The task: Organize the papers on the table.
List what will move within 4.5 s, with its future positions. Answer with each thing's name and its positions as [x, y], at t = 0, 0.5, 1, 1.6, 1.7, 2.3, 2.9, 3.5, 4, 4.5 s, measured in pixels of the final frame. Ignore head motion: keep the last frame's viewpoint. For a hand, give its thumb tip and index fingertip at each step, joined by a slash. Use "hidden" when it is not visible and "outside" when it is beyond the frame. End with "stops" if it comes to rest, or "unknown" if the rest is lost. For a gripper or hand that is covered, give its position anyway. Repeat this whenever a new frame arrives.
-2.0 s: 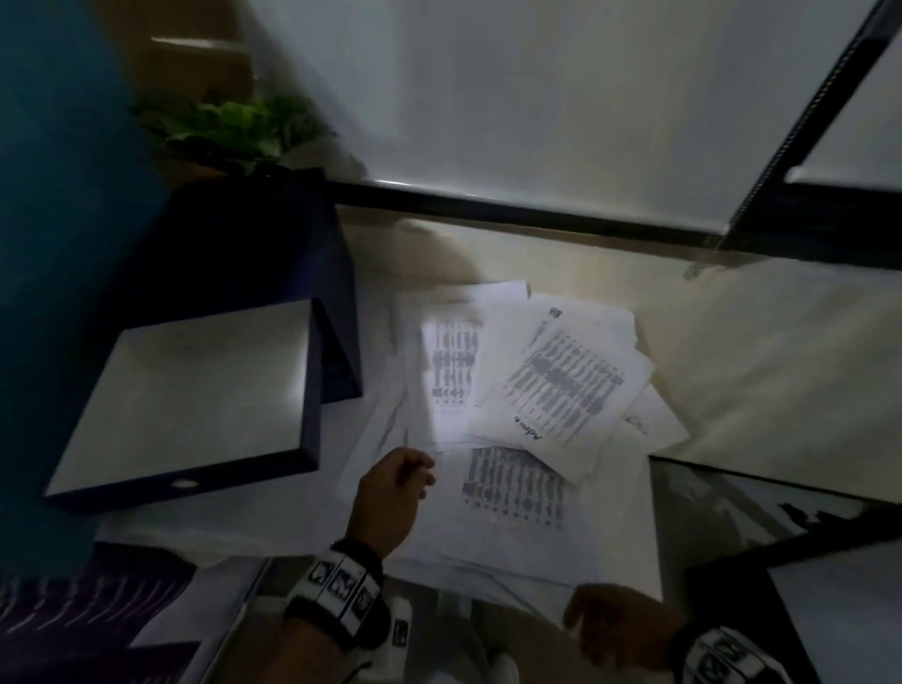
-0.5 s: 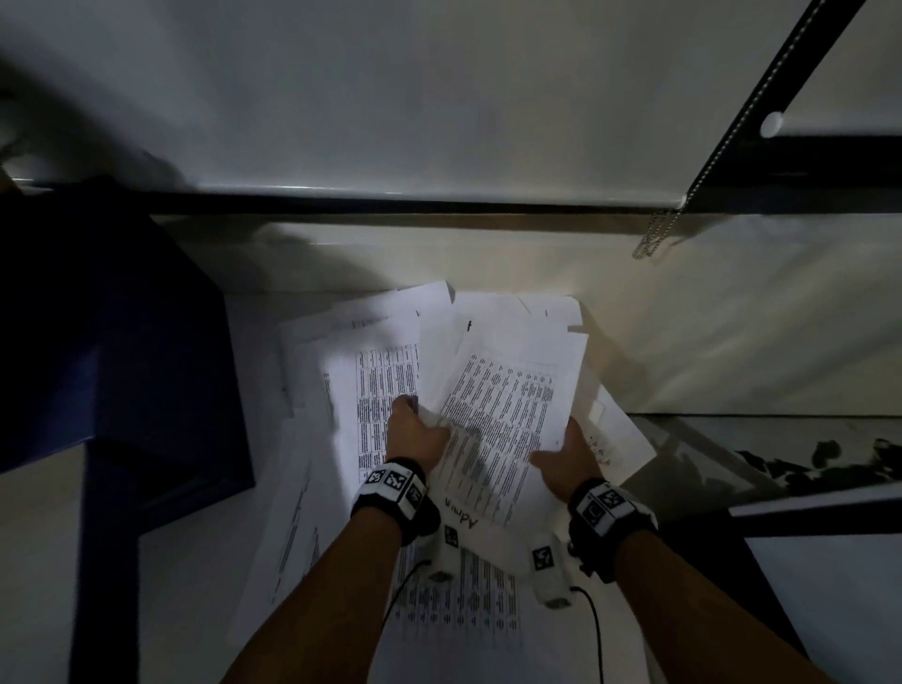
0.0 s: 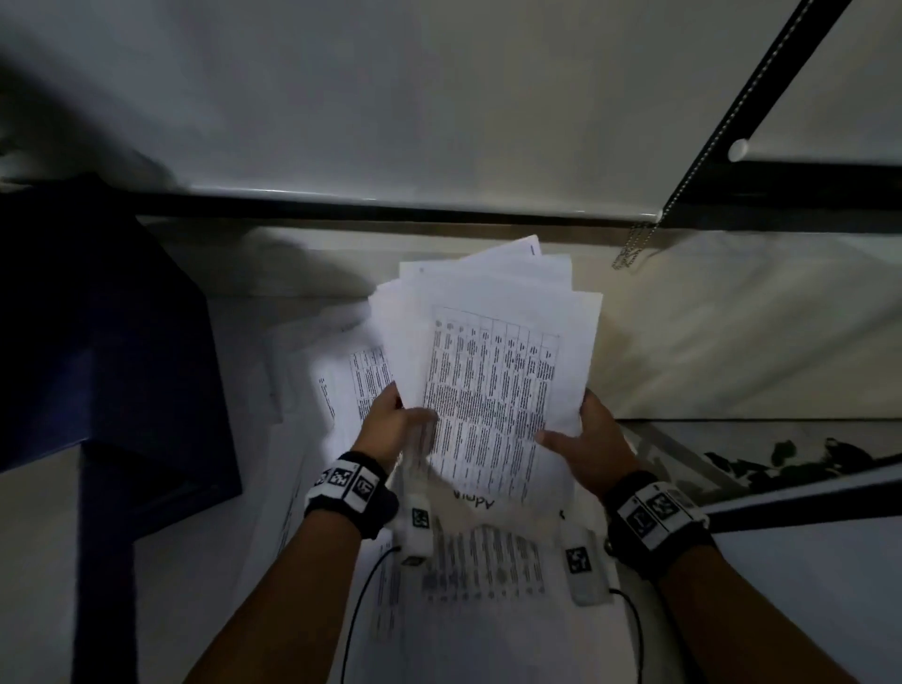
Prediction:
stack of printed papers: [490, 395] [525, 361] [527, 393] [514, 489] [510, 486] [502, 482] [506, 486] [560, 448] [542, 468] [494, 494]
printed table sheets: [359, 381] [359, 381] [359, 381] [359, 381] [359, 381] [392, 387] [418, 372] [386, 305] [416, 432] hidden
left hand: [434, 417]/[428, 393] [436, 348]/[425, 344] [454, 410]/[440, 378] [352, 470]/[316, 467] [367, 462]/[305, 471] [373, 445]/[342, 436] [390, 439]/[392, 428] [355, 400]/[341, 382] [367, 451]/[346, 411] [421, 490]/[428, 435]
right hand: [535, 435]/[544, 386] [553, 400]/[558, 420] [544, 436]/[546, 436] [527, 504]/[529, 492] [527, 503]/[531, 490] [530, 499]/[544, 485] [532, 502]/[546, 488] [542, 503]/[543, 496] [531, 504]/[544, 477] [528, 494]/[534, 486]

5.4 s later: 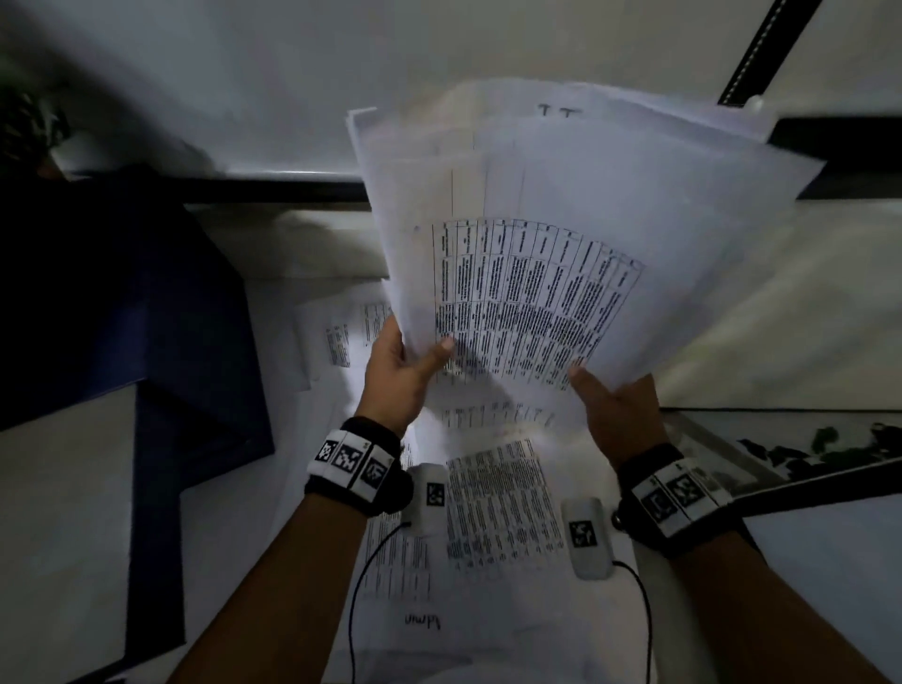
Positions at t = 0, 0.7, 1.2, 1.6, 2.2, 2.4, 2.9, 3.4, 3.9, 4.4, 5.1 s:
stack of printed papers: [536, 282] [508, 423] [504, 449] [557, 445] [511, 480] [505, 483] [512, 480] [505, 477] [506, 475] [507, 474] [519, 489]
printed sheets marked Admin: [402, 550] [402, 550] [387, 454] [384, 480] [392, 418] [375, 351] [482, 458] hidden hidden hidden hidden
printed table sheets: hidden hidden hidden hidden hidden [373, 518] [373, 518] [371, 437] [364, 477] [363, 478] [475, 433]
left hand: [449, 348]/[434, 321] [376, 409]/[351, 398] [390, 464]/[364, 448] [380, 478]/[370, 459] [366, 447]/[359, 435] [322, 382]/[328, 377] [424, 457]/[410, 430] [373, 456]/[364, 443] [334, 470]/[317, 461] [335, 450]/[326, 463] [405, 394]/[401, 407]
right hand: [567, 369]/[583, 362] [550, 448]/[567, 439] [546, 467]/[567, 464] [597, 473]/[605, 457] [562, 498]/[566, 484] [548, 486]/[560, 476] [558, 465]/[558, 460] [536, 484]/[572, 467] [537, 485]/[571, 473] [540, 486]/[572, 473] [540, 486]/[547, 482]

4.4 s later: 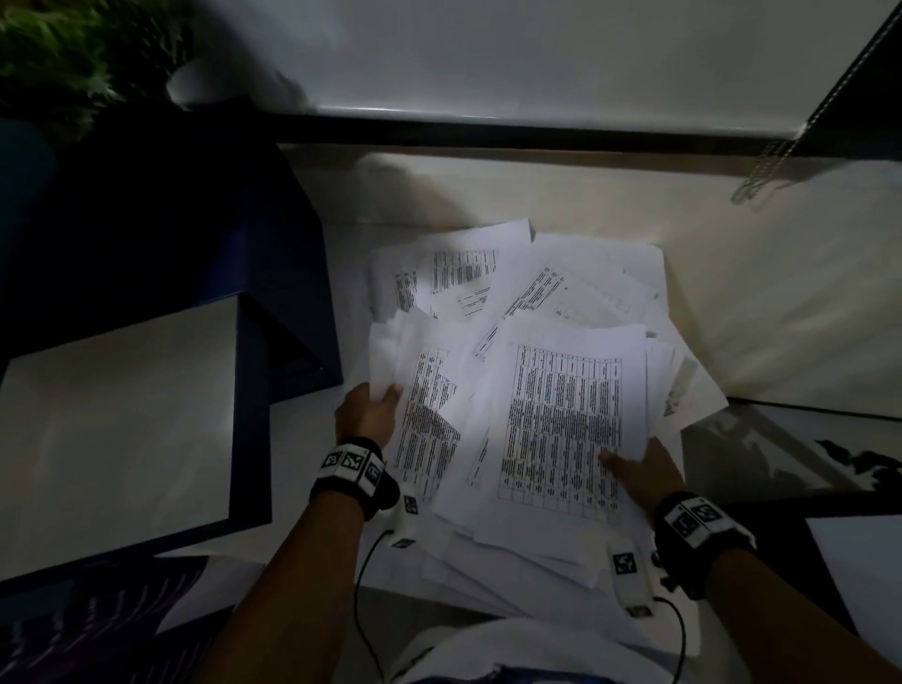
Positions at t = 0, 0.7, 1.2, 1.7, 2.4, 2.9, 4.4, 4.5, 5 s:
stack of printed papers: [561, 434] [574, 447] [574, 430] [595, 326] [585, 318] [629, 442] [597, 431] [597, 430] [617, 422]
printed table sheets: [427, 412] [545, 377] hidden hidden hidden hidden hidden hidden hidden
blank white sheets: hidden hidden [454, 351] [454, 351] [454, 351] [454, 351] [467, 328] [468, 278] [553, 383]
left hand: [400, 386]/[390, 398] [472, 338]/[466, 352] [512, 389]/[476, 364] [498, 331]/[501, 316] [519, 345]/[507, 330] [473, 405]/[466, 394] [386, 327]/[376, 329] [366, 292]/[365, 296] [489, 353]/[476, 354]
right hand: [596, 448]/[629, 442] [597, 447]/[604, 445] [614, 439]/[619, 413] [626, 354]/[641, 328] [610, 370]/[618, 347] [653, 467]/[680, 458] [635, 449]/[644, 449] [636, 449]/[644, 450] [635, 446]/[635, 437]

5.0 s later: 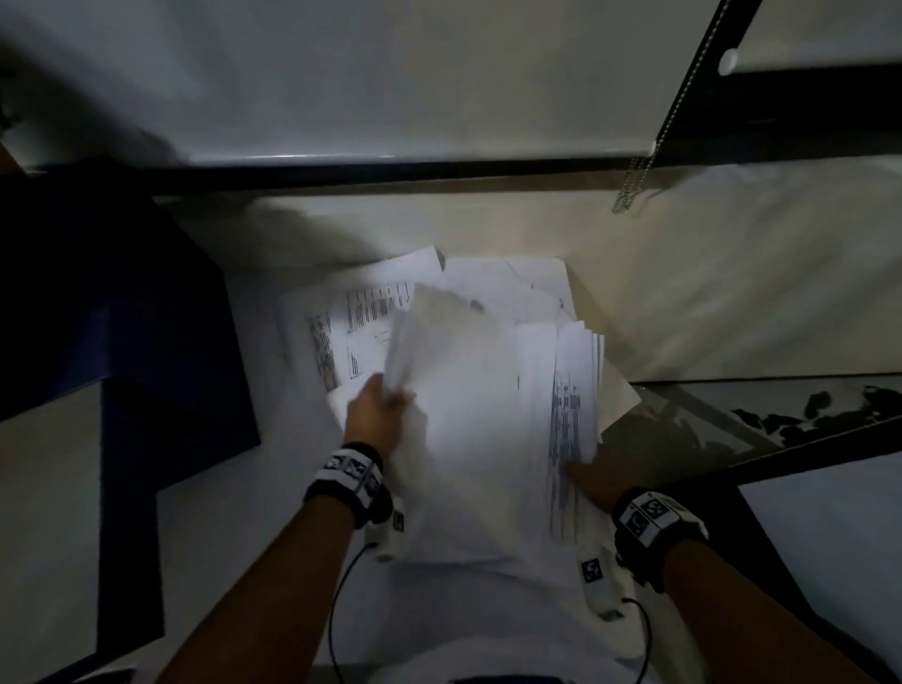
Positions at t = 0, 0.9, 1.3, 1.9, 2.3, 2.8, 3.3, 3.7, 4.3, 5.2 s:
stack of printed papers: [543, 437] [503, 434] [491, 313] [469, 334] [474, 347] [513, 378] [509, 436] [515, 438] [511, 438] [515, 448]
printed sheets with red lettering: hidden hidden hidden hidden hidden hidden [428, 355] [440, 316] [378, 205] [516, 441]
left hand: [408, 391]/[396, 392] [432, 402]/[403, 409] [386, 332]/[374, 294] [384, 355]/[375, 316] [399, 371]/[371, 304] [367, 386]/[364, 367] [400, 366]/[383, 355] [427, 370]/[420, 330] [299, 213]/[298, 205] [461, 413]/[436, 409]
right hand: [561, 459]/[562, 449] [545, 447]/[552, 429] [542, 361]/[543, 340] [516, 352]/[537, 341] [507, 380]/[523, 348] [546, 395]/[569, 389] [545, 452]/[569, 444] [547, 450]/[565, 441] [547, 446]/[569, 438] [537, 443]/[558, 434]

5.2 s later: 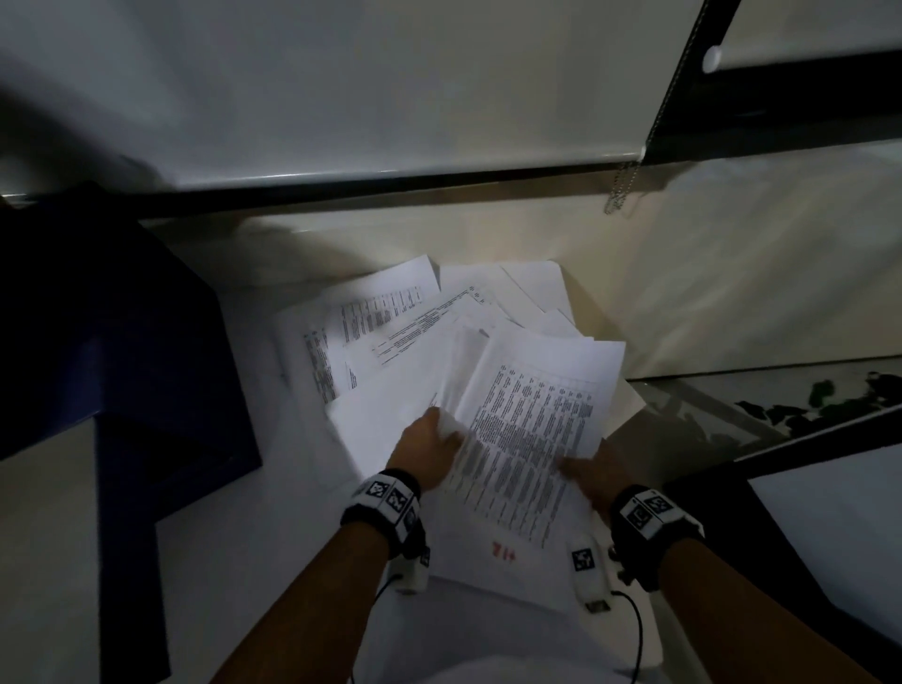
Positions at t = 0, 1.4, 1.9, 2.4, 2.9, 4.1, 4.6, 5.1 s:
stack of printed papers: [521, 458] [515, 457] [527, 537] [523, 458] [554, 458] [541, 462] stops
blank white sheets: [423, 346] [417, 333] [471, 375] [523, 433] hidden hidden hidden hidden
printed sheets marked Admin: hidden hidden hidden [415, 351] [415, 351] [414, 421] [410, 415] [411, 410]
left hand: [465, 426]/[440, 423] [355, 322]/[360, 306] [413, 383]/[386, 405] [464, 464]/[445, 461] [379, 431]/[379, 427] [393, 406]/[389, 396] [379, 383]/[378, 364] [383, 363]/[388, 359]
right hand: [543, 452]/[564, 441] [551, 460]/[563, 435] [545, 457]/[568, 427] [542, 444]/[563, 444] [585, 464]/[602, 446] [578, 472]/[601, 452] stops

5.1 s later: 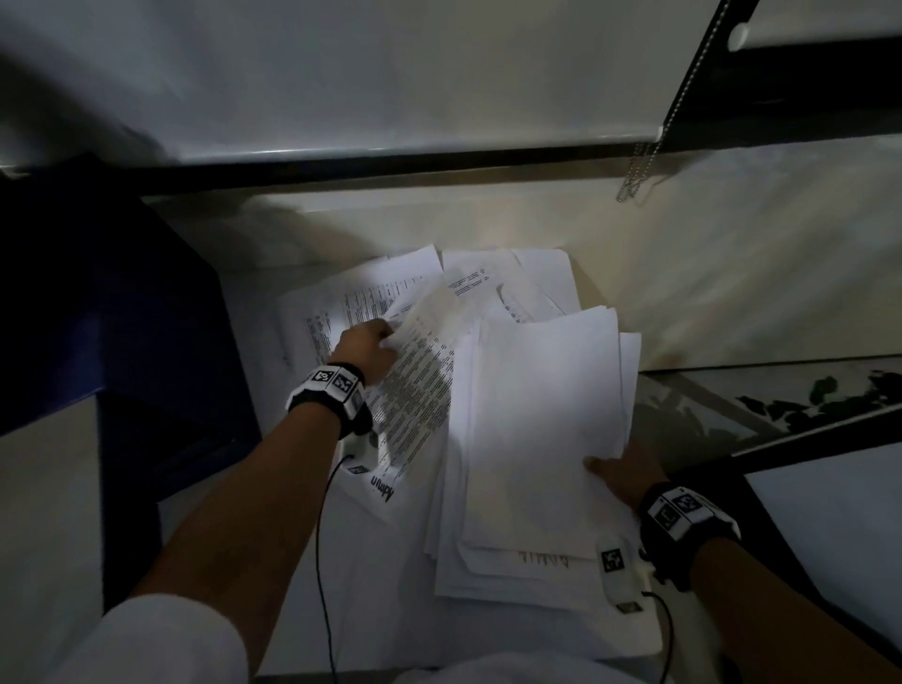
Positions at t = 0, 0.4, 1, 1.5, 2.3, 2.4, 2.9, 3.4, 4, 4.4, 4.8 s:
stack of printed papers: [540, 448] [529, 450] [553, 437] [544, 440] [521, 447] [524, 445] [525, 444] [521, 444] [534, 463] [516, 449] [523, 442]
printed sheets marked Admin: [416, 395] [378, 227] [457, 480] [468, 422] [516, 440] [520, 439] [521, 438] [518, 440] [531, 449] hidden hidden
printed table sheets: [378, 296] [378, 296] [378, 296] [378, 296] [378, 296] [378, 296] [366, 343] [378, 340] [408, 271] [505, 447] [514, 437]
left hand: [388, 347]/[393, 344] [320, 227]/[308, 201] [406, 428]/[392, 424] [423, 390]/[395, 365] [380, 384]/[306, 388] [393, 390]/[315, 385] [385, 395]/[320, 375] [353, 391]/[326, 381] [357, 348]/[356, 340] [441, 452]/[433, 426] [361, 384]/[289, 413]
right hand: [581, 459]/[605, 441] [569, 456]/[585, 435] [562, 449]/[583, 439] [567, 450]/[576, 443] [555, 442]/[593, 428] [559, 446]/[591, 430] [568, 448]/[598, 427] [565, 450]/[590, 430] [563, 449]/[575, 431] [566, 426]/[571, 435] [555, 459]/[594, 430]

